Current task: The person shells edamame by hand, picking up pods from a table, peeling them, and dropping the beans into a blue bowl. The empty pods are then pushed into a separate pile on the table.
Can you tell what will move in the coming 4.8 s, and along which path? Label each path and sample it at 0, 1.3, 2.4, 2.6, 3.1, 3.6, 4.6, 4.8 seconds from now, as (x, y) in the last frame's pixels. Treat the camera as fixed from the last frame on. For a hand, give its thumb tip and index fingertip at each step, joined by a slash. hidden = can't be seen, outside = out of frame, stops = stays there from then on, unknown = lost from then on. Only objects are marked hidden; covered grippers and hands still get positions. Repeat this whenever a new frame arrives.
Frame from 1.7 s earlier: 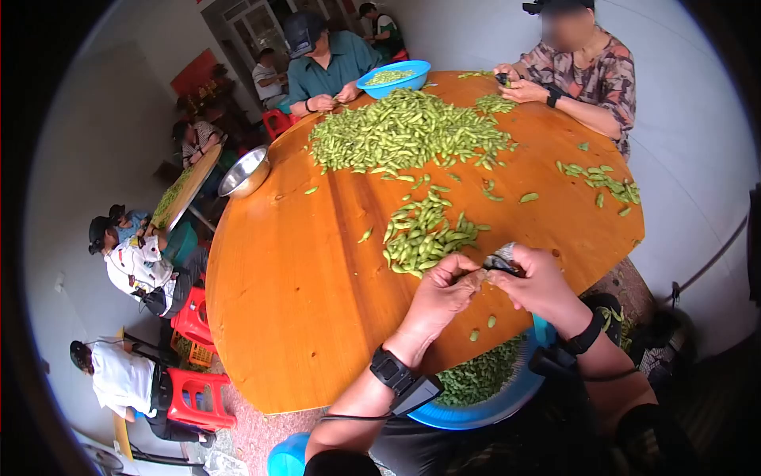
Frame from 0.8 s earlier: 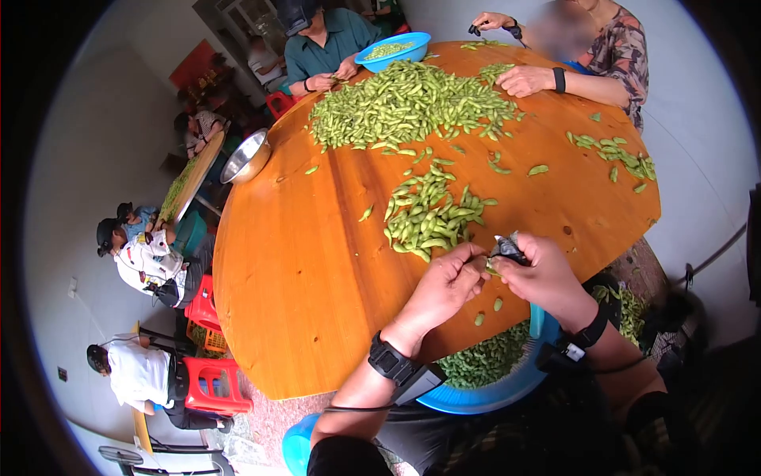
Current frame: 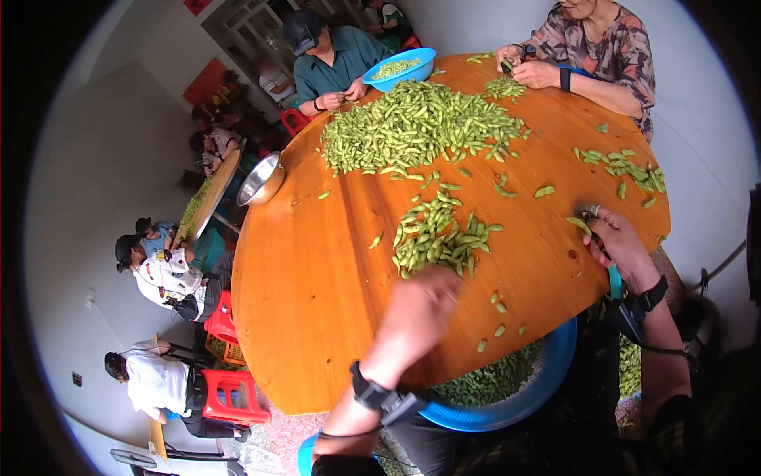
small black snips with teal strap: (593, 228) (496, 282) (501, 287) (493, 287) (501, 298) (537, 281) (561, 251) (530, 260)
green edamame pod: hidden (477, 275) (476, 282) (476, 284) (477, 287) (503, 261) (570, 213) (570, 213)
green edamame pod: hidden hidden hidden hidden hidden hidden (504, 246) (517, 259)
left hand: (450, 290)/(455, 284) (479, 288)/(480, 269) (465, 278)/(477, 275) (464, 280)/(477, 277) (465, 281)/(476, 275) (479, 291)/(490, 280) (483, 254)/(483, 245) (496, 266)/(502, 249)
right hand: (590, 222)/(581, 225) (496, 291)/(486, 293) (496, 294)/(482, 286) (493, 294)/(477, 286) (498, 293)/(485, 292) (530, 270)/(523, 271) (562, 259)/(551, 261) (529, 266)/(521, 274)

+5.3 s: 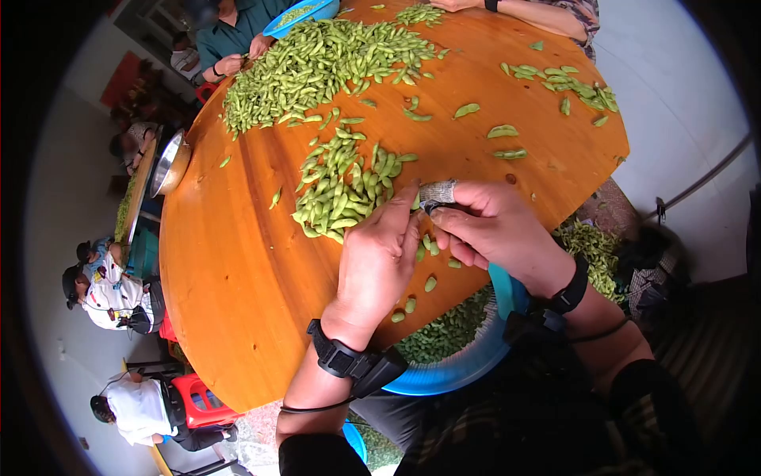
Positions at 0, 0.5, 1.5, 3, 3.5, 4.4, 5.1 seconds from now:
small black snips with teal strap: (439, 208) (439, 203) (536, 161) (460, 283) (423, 297) (538, 162) (561, 174)
green edamame pod: (416, 202) (413, 198) (505, 159) stops
green edamame pod: hidden hidden hidden (429, 275) (428, 272) (512, 157) (533, 158)
left hand: (417, 218)/(415, 182) (405, 202)/(415, 190) (395, 258)/(384, 250) (430, 288)/(431, 283) (419, 298)/(423, 268) (455, 303)/(453, 299) (351, 228)/(351, 213)
right hand: (441, 218)/(437, 229) (443, 212)/(427, 216) (529, 164)/(528, 175) (460, 296)/(453, 307) (447, 315)/(437, 307) (531, 165)/(520, 164) (554, 188)/(540, 173)

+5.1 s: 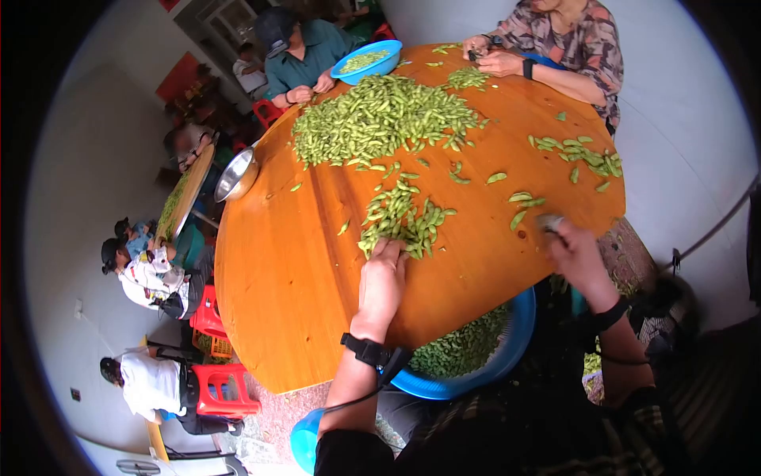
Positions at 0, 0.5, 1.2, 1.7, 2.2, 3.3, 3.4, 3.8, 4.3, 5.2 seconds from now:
small black snips with teal strap: (554, 233) (472, 261) (472, 264) (462, 261) (459, 265) (465, 262) (468, 262) (468, 269) (551, 224) (462, 264)
green edamame pod: hidden (450, 255) (448, 262) (442, 261) (441, 261) (447, 261) (450, 261) (454, 268) (526, 225) hidden
left hand: (405, 258)/(406, 248) (451, 266)/(454, 239) (439, 259)/(453, 247) (434, 254)/(449, 240) (434, 261)/(445, 244) (441, 260)/(453, 252) (435, 257)/(445, 251) (452, 270)/(458, 265) (424, 310)/(427, 302) (441, 268)/(444, 246)
right hand: (548, 243)/(539, 231) (464, 265)/(459, 271) (468, 265)/(460, 270) (453, 266)/(444, 260) (456, 261)/(445, 257) (446, 266)/(452, 265) (455, 267)/(461, 267) (452, 272)/(462, 275) (538, 231)/(542, 229) (456, 272)/(451, 277)

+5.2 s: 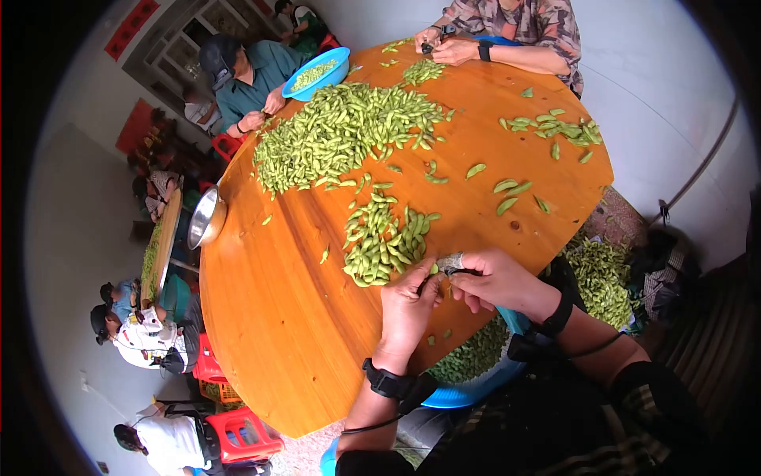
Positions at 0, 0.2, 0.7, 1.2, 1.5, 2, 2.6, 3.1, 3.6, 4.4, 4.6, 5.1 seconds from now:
small black snips with teal strap: (460, 271) (458, 273) (458, 273) (460, 272) (466, 254) (443, 267) (448, 267) (456, 258) (538, 188) (454, 258) (445, 259) (444, 264)
left hand: (438, 279)/(436, 255) (436, 282)/(434, 257) (436, 279)/(443, 264) (435, 271)/(443, 260) (407, 265)/(418, 258) (418, 265)/(429, 251) (427, 272)/(439, 271) (439, 328)/(430, 312) (430, 332)/(434, 316) (407, 259)/(408, 250) (419, 264)/(421, 247) (425, 270)/(422, 253)
right hand: (456, 281)/(451, 288) (451, 281)/(447, 288) (456, 278)/(450, 283) (457, 280)/(445, 279) (461, 262)/(449, 256) (435, 277)/(440, 278) (441, 274)/(454, 274) (450, 271)/(466, 259) (534, 192)/(541, 186) (449, 263)/(438, 265) (439, 266)/(435, 275) (437, 271)/(424, 268)

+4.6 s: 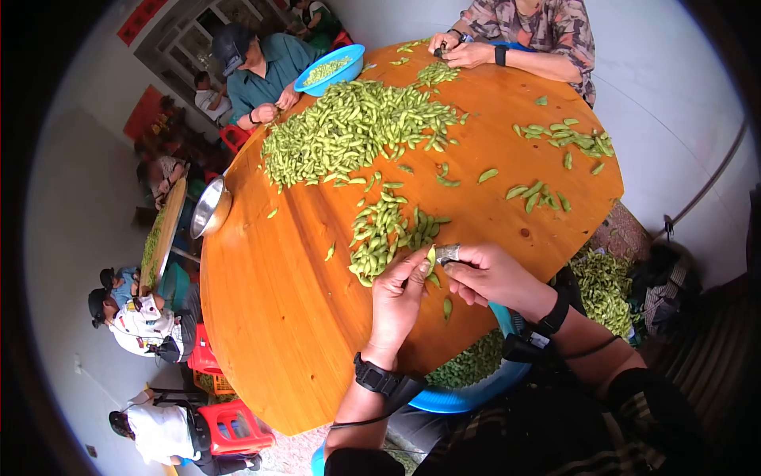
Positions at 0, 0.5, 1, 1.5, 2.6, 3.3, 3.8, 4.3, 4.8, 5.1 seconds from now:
small black snips with teal strap: (455, 263) (454, 268) (454, 261) (460, 258) (555, 207) (488, 293) (483, 293) (478, 293) (479, 298) (489, 277)
green edamame pod: (429, 258) (432, 263) (435, 261) (435, 264) (531, 188) stops
green edamame pod: (447, 308) (447, 308) (447, 308) (447, 308) (447, 308) (461, 289) (461, 292) (456, 294) (454, 297) (462, 289)
left hand: (428, 266)/(430, 249) (433, 273)/(432, 256) (432, 270)/(435, 253) (424, 268)/(437, 251) (443, 358)/(452, 346) (463, 300)/(460, 280) (461, 301)/(459, 280) (458, 302)/(458, 289) (459, 299)/(458, 295) (426, 301)/(440, 289)
right hand: (449, 270)/(444, 279) (446, 275)/(433, 271) (450, 269)/(444, 274) (455, 265)/(449, 268) (545, 210)/(543, 216) (484, 299)/(483, 309) (478, 297)/(481, 309) (473, 299)/(473, 307) (473, 307)/(460, 307) (485, 284)/(471, 279)

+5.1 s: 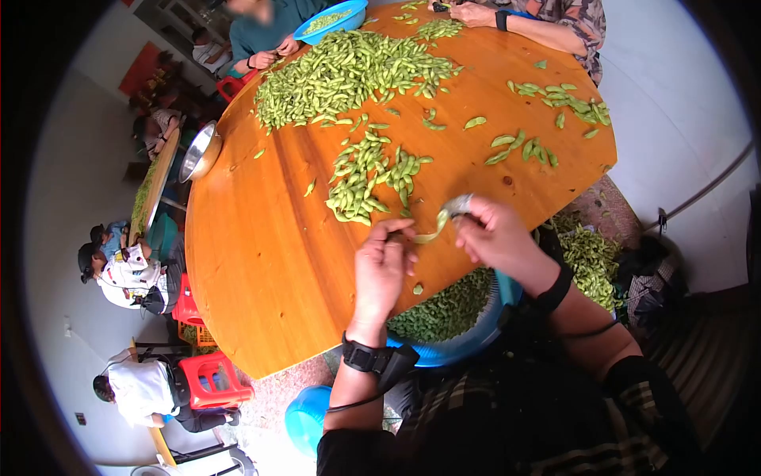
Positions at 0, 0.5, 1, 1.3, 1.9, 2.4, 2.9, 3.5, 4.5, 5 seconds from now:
small black snips with teal strap: (465, 217) (553, 156) (528, 183) (466, 216) (458, 222) (453, 218) (444, 225) (441, 264) (536, 159) (521, 180)
green edamame pod: (436, 227) (533, 161) (535, 164) (537, 166) (537, 166) (537, 166) (537, 166) (537, 166) hidden hidden
green edamame pod: (407, 216) (407, 216) (410, 204) (436, 213) (435, 221) (429, 226) (420, 220) (421, 255) hidden hidden
left hand: (398, 236)/(412, 225) (448, 322)/(462, 306) (406, 213)/(408, 204) (438, 229)/(437, 206) (438, 231)/(443, 222) (422, 227)/(434, 215) (418, 221)/(429, 214) (415, 261)/(429, 252) (434, 323)/(444, 312) (398, 189)/(393, 176)
right hand: (460, 224)/(446, 218) (548, 161)/(542, 163) (524, 187)/(508, 172) (460, 220)/(456, 231) (452, 228)/(450, 235) (449, 228)/(444, 235) (437, 233)/(431, 226) (435, 269)/(424, 259) (532, 161)/(525, 158) (515, 183)/(503, 176)

